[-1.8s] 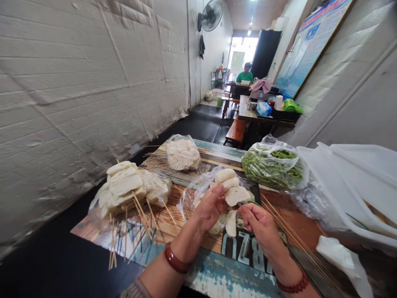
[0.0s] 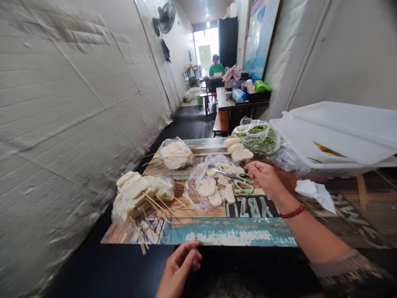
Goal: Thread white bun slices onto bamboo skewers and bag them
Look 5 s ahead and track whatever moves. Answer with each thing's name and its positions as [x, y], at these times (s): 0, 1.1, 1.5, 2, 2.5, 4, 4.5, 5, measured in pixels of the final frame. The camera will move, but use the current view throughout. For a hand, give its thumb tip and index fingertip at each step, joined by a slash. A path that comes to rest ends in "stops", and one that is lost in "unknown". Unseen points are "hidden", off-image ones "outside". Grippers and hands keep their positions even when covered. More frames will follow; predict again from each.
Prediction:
bamboo skewer with white bun slices: [236, 148] [172, 151] [174, 149] stops
green-handled scissors: [237, 179] [237, 179] [237, 179] [234, 178] [247, 188] [293, 193] stops
clear plastic bag with handles: [286, 158] [286, 158] [286, 158] [286, 158] [286, 158] [292, 152] [242, 252] [218, 223]
left hand: [196, 250]/[200, 247] [200, 264]/[208, 255] [204, 260]/[212, 254] unknown
right hand: [246, 166]/[245, 171] [184, 163]/[185, 164] [236, 175]/[233, 173] [237, 186]/[237, 173] [249, 198]/[249, 190] [301, 159]/[297, 155] [238, 247]/[228, 251] [243, 205]/[241, 197]

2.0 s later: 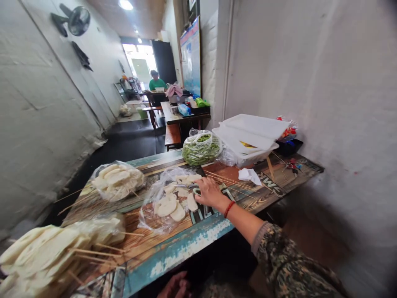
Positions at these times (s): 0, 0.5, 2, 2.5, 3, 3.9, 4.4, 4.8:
green-handled scissors: [195, 188] [207, 193] [240, 184] stops
clear plastic bag with handles: [228, 157] [228, 157] [231, 154] [210, 251] [187, 237] [199, 286] [202, 276] [201, 281]
thin crumpled clear plastic bag: [166, 200] [166, 200] [166, 200] [166, 200] [166, 200] [166, 200] [176, 201] [176, 201]
right hand: [199, 194]/[196, 183] [211, 202]/[209, 194] [235, 158]/[233, 156] [201, 242]/[196, 254] [204, 209]/[202, 203] [206, 188]/[202, 186] [194, 182]/[191, 179] [198, 208]/[190, 208]

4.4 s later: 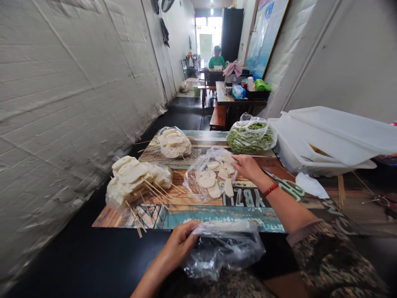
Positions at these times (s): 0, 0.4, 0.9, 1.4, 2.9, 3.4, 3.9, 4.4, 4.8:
clear plastic bag with handles: [223, 247] [221, 251] [216, 256] [216, 250] [223, 230] [231, 217] [231, 221] [238, 222] [236, 205]
thin crumpled clear plastic bag: [211, 174] [210, 174] [208, 174] [210, 167] [219, 171] [219, 171] [219, 171] [215, 170] [215, 169]
pile of loose white bun slices: [215, 177] [212, 178] [210, 175] [212, 168] [220, 174] [220, 174] [220, 174] [220, 174] [219, 171]
left hand: [203, 230]/[207, 237] [201, 232]/[206, 241] [196, 236]/[201, 247] [193, 234]/[199, 241] unknown
right hand: [234, 164]/[231, 160] [231, 189]/[223, 186] [213, 195]/[208, 187] [219, 182]/[218, 185] [235, 211]/[224, 211] [263, 238]/[275, 243] [260, 228]/[259, 229] [230, 160]/[229, 153] [227, 165]/[228, 169]

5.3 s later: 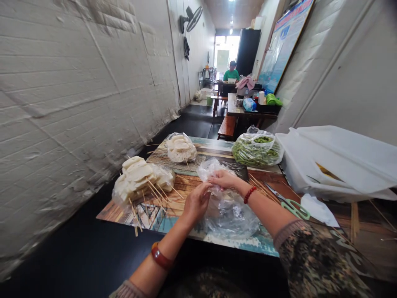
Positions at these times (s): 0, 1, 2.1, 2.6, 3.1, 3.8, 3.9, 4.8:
clear plastic bag with handles: [233, 219] [240, 210] [221, 219] [227, 224] [232, 224] [229, 217] [232, 218] [220, 201]
thin crumpled clear plastic bag: [214, 176] [233, 169] [221, 188] [218, 194] [230, 185] [223, 196] [227, 196] [218, 178]
pile of loose white bun slices: [218, 190] [228, 183] [220, 197] [219, 203] [228, 197] [224, 205] [228, 205] [223, 193]
left hand: [209, 193]/[213, 189] [219, 201]/[222, 187] [207, 215]/[210, 218] [209, 223]/[215, 228] [206, 209]/[213, 213] [210, 210]/[212, 197] [222, 211]/[220, 188] [206, 174]/[207, 172]
right hand: [206, 180]/[211, 182] [248, 150]/[244, 154] [222, 221]/[222, 220] [224, 186]/[224, 174] [240, 159]/[238, 167] [236, 195]/[236, 202] [235, 188]/[237, 197] [234, 182]/[231, 169]

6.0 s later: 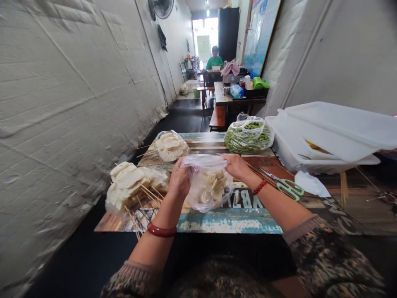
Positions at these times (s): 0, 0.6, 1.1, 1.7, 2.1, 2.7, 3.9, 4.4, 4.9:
clear plastic bag with handles: [211, 195] [211, 195] [211, 195] [211, 195] [207, 187] [202, 188] hidden [301, 219] outside
thin crumpled clear plastic bag: [206, 166] [207, 163] [208, 158] [190, 150] [118, 173] [209, 244] hidden hidden hidden
pile of loose white bun slices: [212, 187] [208, 188] [209, 186] [209, 186] [209, 186] [205, 188] hidden [273, 231] [390, 171]
left hand: [195, 162]/[192, 162] [198, 167]/[198, 165] [196, 166]/[197, 162] [172, 149]/[175, 143] [82, 170]/[100, 165] [191, 226]/[200, 200] unknown
right hand: [224, 164]/[222, 167] [215, 163]/[207, 153] [221, 157]/[214, 148] [215, 162]/[217, 147] [222, 169]/[221, 157] [215, 158]/[215, 162] unknown

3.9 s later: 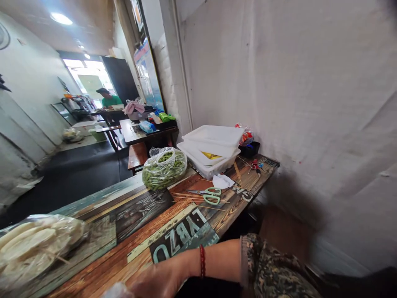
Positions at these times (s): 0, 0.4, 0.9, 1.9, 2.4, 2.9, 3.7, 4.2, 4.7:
clear plastic bag with handles: hidden [185, 251] [245, 158] [224, 190] stops
thin crumpled clear plastic bag: hidden hidden hidden outside [140, 276] [156, 269] [160, 258] [153, 265] [152, 260]
pile of loose white bun slices: hidden [189, 272] [241, 162] [234, 180] stops

